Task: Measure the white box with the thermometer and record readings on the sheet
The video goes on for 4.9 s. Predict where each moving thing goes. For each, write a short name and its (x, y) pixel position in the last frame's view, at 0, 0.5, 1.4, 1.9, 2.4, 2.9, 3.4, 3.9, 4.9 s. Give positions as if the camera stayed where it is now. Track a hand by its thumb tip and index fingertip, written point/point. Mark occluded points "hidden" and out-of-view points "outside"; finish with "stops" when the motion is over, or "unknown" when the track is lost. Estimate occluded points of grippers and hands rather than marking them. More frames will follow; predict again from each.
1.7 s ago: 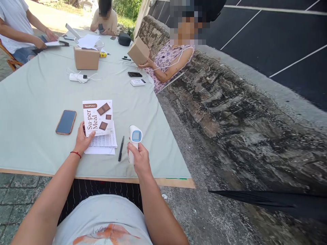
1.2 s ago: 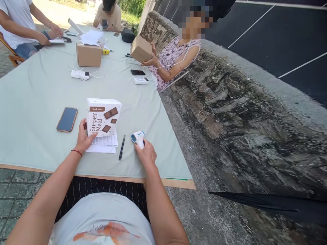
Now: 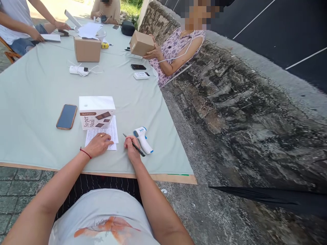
black pen: (134, 145) (132, 146) (129, 145) (129, 145) (130, 145) (130, 145) (129, 145) (131, 147) (116, 142)
left hand: (107, 143)/(111, 144) (107, 143)/(112, 144) (107, 143)/(112, 144) (108, 143)/(112, 144) (108, 143)/(113, 144) (108, 143)/(112, 144) (108, 143)/(112, 144) (107, 143)/(113, 144) (96, 129)/(85, 114)
right hand: (127, 139)/(124, 136) (123, 141)/(119, 138) (118, 142)/(117, 143) (118, 142)/(117, 144) (119, 142)/(118, 143) (119, 142)/(118, 144) (120, 142)/(119, 144) (124, 141)/(122, 139) (138, 140)/(140, 139)

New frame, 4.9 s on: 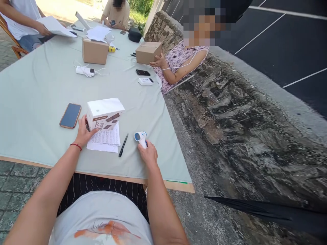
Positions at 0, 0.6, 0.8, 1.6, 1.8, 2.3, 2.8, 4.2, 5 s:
white and blue infrared thermometer: (142, 140) (113, 141) (112, 140) (112, 141) (112, 141) (131, 140) (140, 139) (146, 145) (146, 145)
black pen: (124, 145) (124, 145) (124, 145) (124, 145) (124, 145) (124, 145) (124, 145) (140, 147) (132, 150)
left hand: (99, 129)/(88, 114) (96, 125)/(93, 120) (96, 125)/(94, 122) (96, 126)/(94, 120) (95, 126)/(93, 120) (95, 125)/(93, 119) (97, 130)/(86, 114) (107, 145)/(113, 146) (108, 145)/(114, 146)
right hand: (139, 144)/(141, 143) (111, 142)/(111, 147) (112, 140)/(110, 145) (110, 141)/(109, 147) (111, 141)/(110, 147) (129, 141)/(127, 144) (136, 142)/(142, 139) (130, 143)/(126, 140) (121, 145)/(120, 146)

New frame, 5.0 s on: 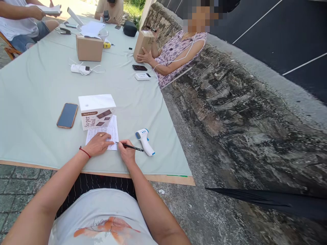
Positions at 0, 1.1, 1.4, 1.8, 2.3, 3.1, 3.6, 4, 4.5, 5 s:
white Super Meal box: (97, 112) (97, 112) (97, 112) (97, 112) (97, 112) (97, 112) (96, 111) (99, 115) (102, 120) (102, 118)
white and blue infrared thermometer: (145, 141) (145, 141) (145, 141) (145, 141) (145, 141) (145, 141) (145, 141) (143, 138) (113, 136) (110, 138)
black pen: (130, 147) (130, 147) (130, 147) (130, 147) (130, 147) (131, 148) (117, 140) stops
left hand: (107, 144)/(113, 144) (107, 144)/(113, 144) (107, 144)/(113, 144) (107, 143)/(113, 144) (107, 143)/(113, 144) (107, 143)/(113, 144) (89, 126)/(76, 117) unknown
right hand: (120, 142)/(119, 144) (120, 143)/(119, 145) (120, 143)/(120, 145) (120, 143)/(120, 145) (121, 143)/(121, 145) (123, 141)/(122, 141) (132, 141)/(128, 134) (138, 143)/(143, 139) (111, 140)/(111, 140) (107, 141)/(106, 142)

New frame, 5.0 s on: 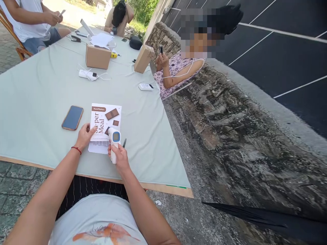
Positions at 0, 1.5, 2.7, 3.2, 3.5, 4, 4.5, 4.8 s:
white Super Meal box: (106, 122) (106, 123) (93, 111) (94, 111) (97, 112) stops
white and blue infrared thermometer: (114, 142) (115, 144) (142, 144) (145, 147) stops
black pen: (124, 144) (124, 144) (124, 144) (127, 150) (132, 146) (144, 117) (131, 110) (129, 113)
left hand: (96, 127)/(93, 126) (99, 131)/(93, 125) (90, 125)/(77, 112) (92, 126)/(78, 114) (92, 127)/(80, 115) (110, 138)/(114, 136) (112, 141)/(116, 139) (112, 143)/(116, 141)
right hand: (110, 145)/(108, 146) (111, 147)/(111, 148) (139, 149)/(144, 145) (121, 146)/(123, 140) (129, 143)/(125, 138) (131, 124)/(125, 123) (119, 129)/(119, 131) (119, 131)/(119, 133)

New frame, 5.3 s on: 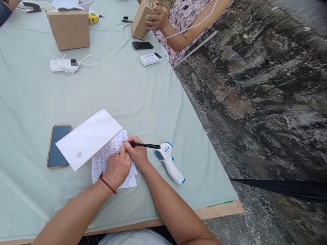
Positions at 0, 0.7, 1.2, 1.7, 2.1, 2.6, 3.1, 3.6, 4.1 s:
white Super Meal box: (89, 140) (89, 140) (89, 140) (89, 140) (89, 140) (89, 140) (82, 129) (92, 118) (92, 120)
white and blue infrared thermometer: (169, 161) (169, 161) (169, 161) (169, 161) (169, 161) (169, 161) (169, 161) (164, 150) (120, 152)
black pen: (142, 144) (142, 145) (145, 144) (143, 144) (147, 147) (137, 150) (137, 155) stops
left hand: (121, 158)/(125, 153) (120, 157)/(125, 154) (121, 157)/(125, 155) (121, 157)/(125, 154) (122, 155)/(123, 158) (128, 163)/(122, 167) (87, 138)/(46, 124) (91, 134)/(79, 121) (86, 134)/(83, 124)
right hand: (126, 143)/(126, 145) (126, 143)/(126, 144) (127, 142)/(128, 144) (127, 142)/(128, 145) (132, 137)/(130, 136) (133, 139)/(128, 131) (141, 144)/(128, 137) (158, 154)/(160, 150) (113, 149)/(111, 154)

